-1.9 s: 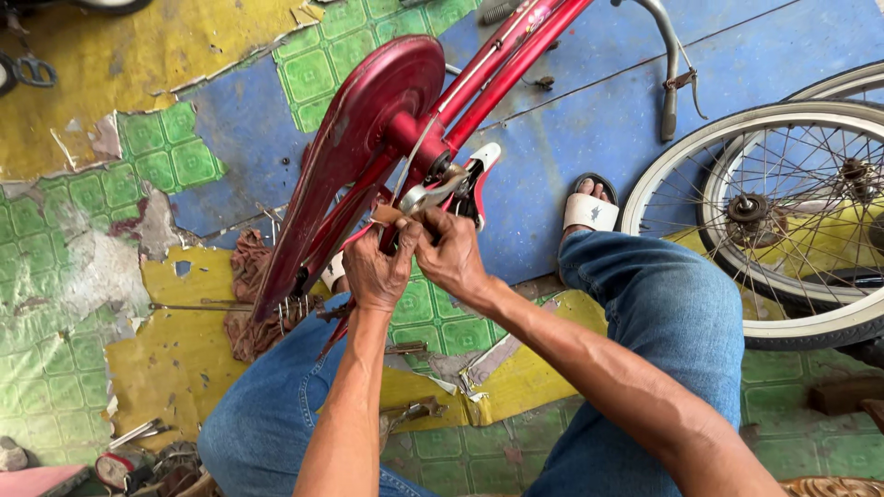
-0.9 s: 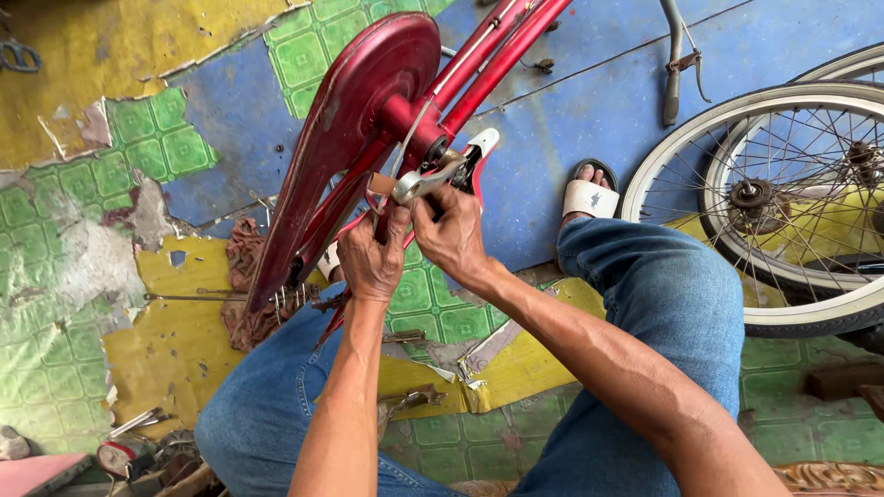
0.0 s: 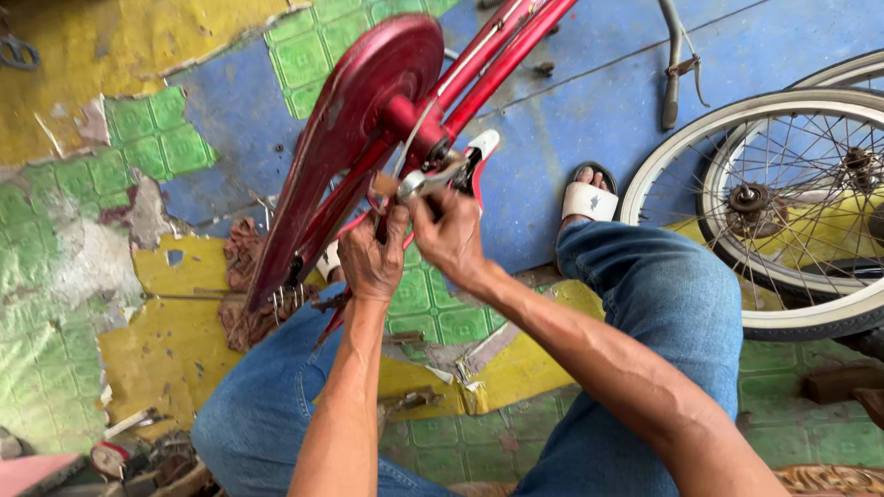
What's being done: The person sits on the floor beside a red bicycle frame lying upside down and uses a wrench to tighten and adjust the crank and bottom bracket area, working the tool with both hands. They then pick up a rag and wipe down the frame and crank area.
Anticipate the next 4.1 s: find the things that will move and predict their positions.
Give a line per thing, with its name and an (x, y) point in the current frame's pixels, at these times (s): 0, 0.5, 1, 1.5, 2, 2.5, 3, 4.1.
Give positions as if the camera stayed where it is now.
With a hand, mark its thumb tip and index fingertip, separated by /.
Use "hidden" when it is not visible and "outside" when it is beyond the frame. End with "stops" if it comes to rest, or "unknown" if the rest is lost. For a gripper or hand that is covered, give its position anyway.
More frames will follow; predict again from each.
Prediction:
small brown flat tool: (385, 185) (384, 201) (387, 184) (407, 165) (398, 187) (408, 158) (401, 183) (402, 173)
left hand: (404, 207)/(395, 204) (404, 208)/(394, 208) (401, 203)/(397, 214) (400, 199)/(405, 213) (398, 201)/(406, 211) (397, 195)/(406, 215) (395, 198)/(407, 209) (369, 191)/(396, 224)
right hand: (406, 198)/(411, 205) (407, 197)/(413, 208) (408, 196)/(415, 204) (409, 181)/(415, 195) (410, 187)/(419, 208) (412, 180)/(420, 199) (407, 186)/(414, 206) (413, 179)/(424, 198)

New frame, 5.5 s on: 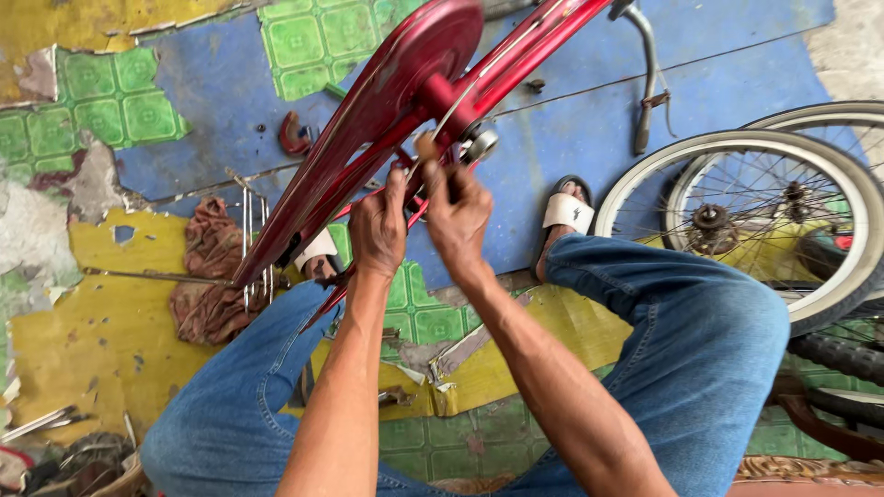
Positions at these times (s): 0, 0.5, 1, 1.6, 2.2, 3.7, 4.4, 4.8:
red bicycle frame: (447, 104) (449, 101) (448, 106) (451, 96) (456, 98) (464, 80) stops
small brown flat tool: (427, 146) (416, 161) (422, 166) (455, 231) hidden (457, 227) stops
left hand: (397, 168)/(407, 199) (399, 171)/(407, 196) (395, 173)/(406, 200) (413, 173)/(416, 175) (420, 166)/(434, 177) unknown
right hand: (427, 165)/(429, 186) (421, 173)/(423, 191) (431, 181)/(435, 201) (447, 231)/(444, 239) (548, 185)/(542, 165) (788, 271)/(817, 242) (423, 222)/(418, 194) (456, 188)/(447, 157)

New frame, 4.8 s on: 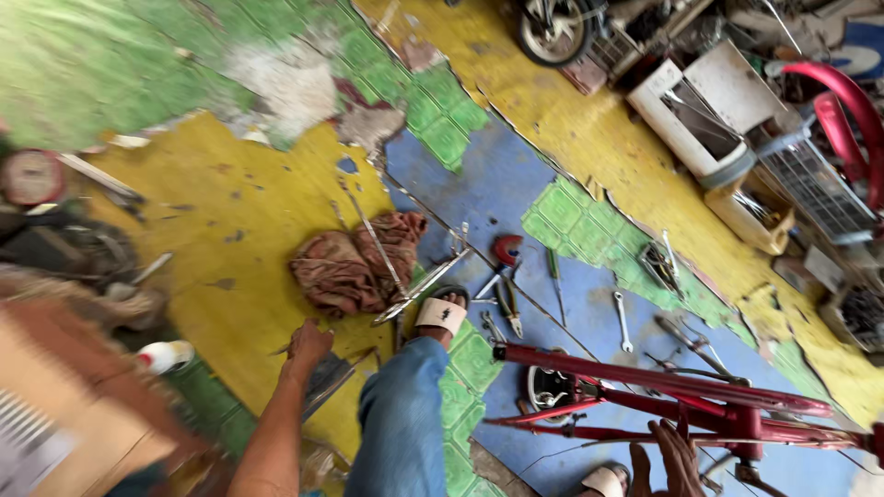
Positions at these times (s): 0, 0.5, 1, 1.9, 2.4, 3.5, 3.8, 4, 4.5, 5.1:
red bicycle frame: (742, 421) (742, 421) (742, 421) (742, 421) (742, 421) (720, 409) stops
reddish-brown rag: (356, 266) (354, 268) (359, 260) (641, 470) outside outside (670, 483) (626, 490) (607, 463) outside
left hand: (342, 323)/(319, 310) (358, 322)/(354, 289) (318, 248)/(323, 243) (796, 397)/(790, 376) outside (612, 407)/(604, 399) (598, 410)/(589, 403) stops
right hand: (634, 439)/(654, 420) (657, 449)/(655, 431) (629, 453)/(651, 430) outside outside (659, 468)/(694, 445) (626, 450)/(657, 434) (620, 457)/(646, 434) (612, 445)/(628, 436) (663, 482)/(671, 466)

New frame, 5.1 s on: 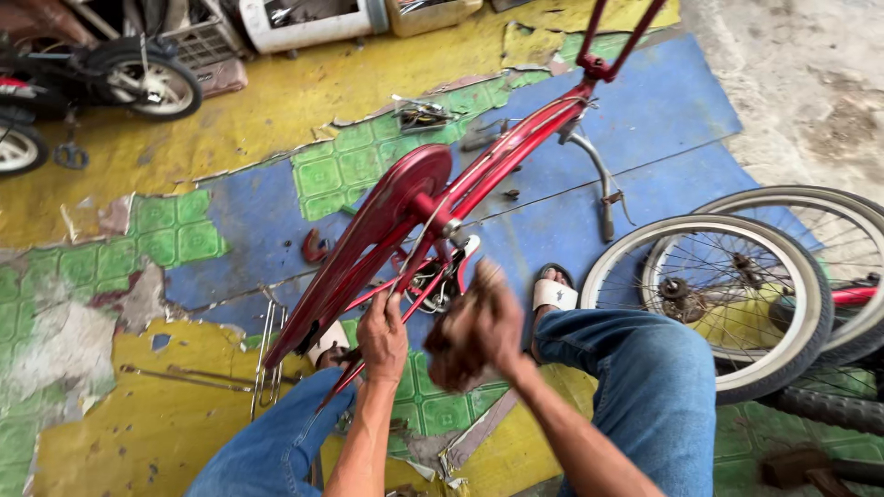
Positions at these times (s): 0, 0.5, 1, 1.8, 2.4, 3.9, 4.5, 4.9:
red bicycle frame: (432, 213) (421, 221) (415, 225) (436, 212) (448, 211) (444, 198) (452, 195) (453, 195)
reddish-brown rag: (461, 338) (494, 202) (510, 246) (422, 319) (401, 261) (424, 330) (359, 344) (352, 339)
left hand: (394, 297)/(395, 296) (389, 302)/(387, 303) (384, 305)/(384, 304) (403, 301)/(396, 284) (412, 302)/(404, 289) (380, 339)/(370, 308) (298, 327)/(308, 306) (297, 329)/(302, 305)
right hand: (476, 282)/(474, 266) (473, 198)/(464, 180) (502, 185)/(500, 176) (402, 239)/(413, 211) (401, 229)/(410, 210) (393, 284)/(391, 264) (332, 268)/(345, 265) (333, 272)/(341, 274)

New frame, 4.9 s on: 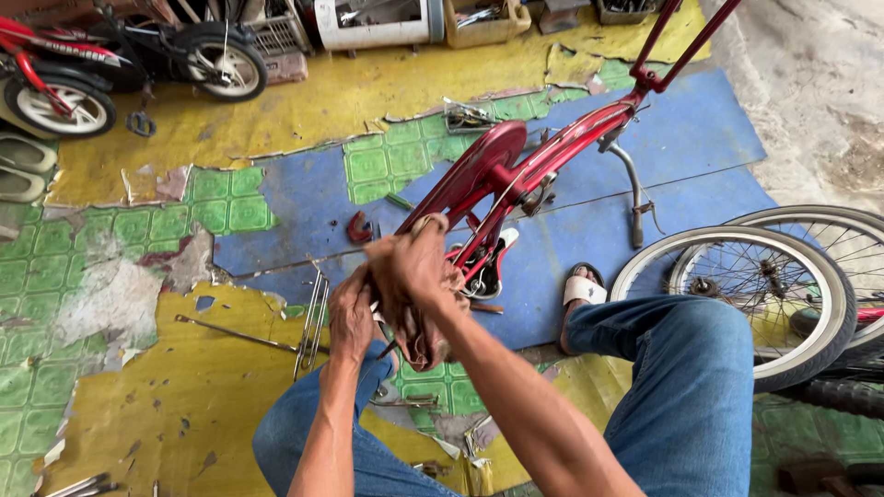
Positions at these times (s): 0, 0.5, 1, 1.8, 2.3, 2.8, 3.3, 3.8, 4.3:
reddish-brown rag: (412, 301) (416, 306) (416, 304) (413, 297) (425, 292) (442, 297) (456, 295) (361, 357) (356, 344)
left hand: (362, 287)/(366, 268) (364, 289)/(365, 266) (361, 292)/(363, 268) (358, 292)/(363, 268) (364, 294)/(367, 267) (360, 288)/(364, 268) (327, 284)/(344, 272) (316, 309)/(340, 299) (315, 309)/(347, 311)
right hand: (402, 237)/(407, 241) (431, 242)/(439, 225) (424, 242)/(437, 227) (399, 272)/(396, 254) (424, 255)/(423, 237) (390, 298)/(372, 274) (454, 270)/(445, 259) (354, 312)/(370, 294) (363, 307)/(374, 293)

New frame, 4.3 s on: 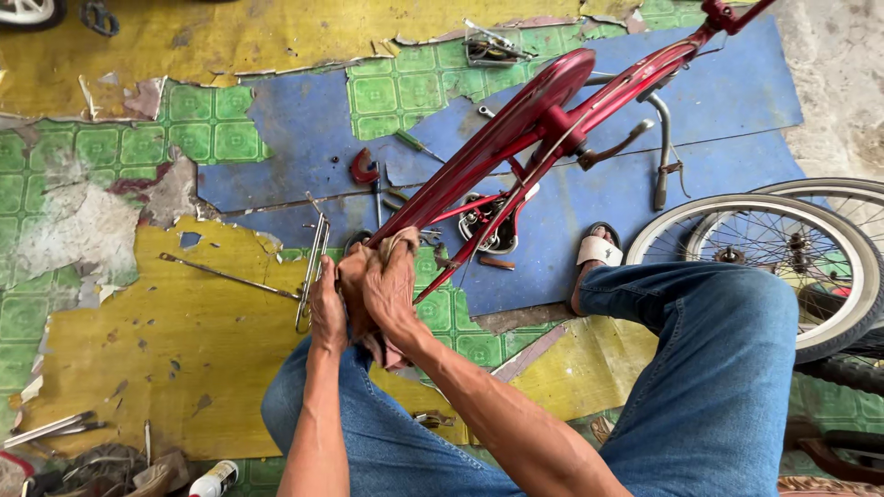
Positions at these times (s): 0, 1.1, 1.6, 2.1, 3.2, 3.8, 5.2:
red bicycle frame: (561, 128) (563, 126) (547, 137) (549, 145) (547, 144) (550, 140) (552, 130)
reddish-brown rag: (370, 297) (521, 347) (479, 223) (473, 227) (494, 230) (502, 216) (488, 247)
left hand: (324, 255)/(357, 259) (391, 274)/(366, 262) (445, 278)/(428, 289) (448, 288)/(433, 297) (446, 286)/(430, 297) (451, 280)/(435, 294) (450, 271)/(438, 277)
right hand: (379, 257)/(391, 242) (574, 282)/(554, 263) (470, 237)/(474, 198) (459, 241)/(459, 219) (512, 213)/(505, 198) (510, 189)/(500, 186) (459, 210)/(463, 183)

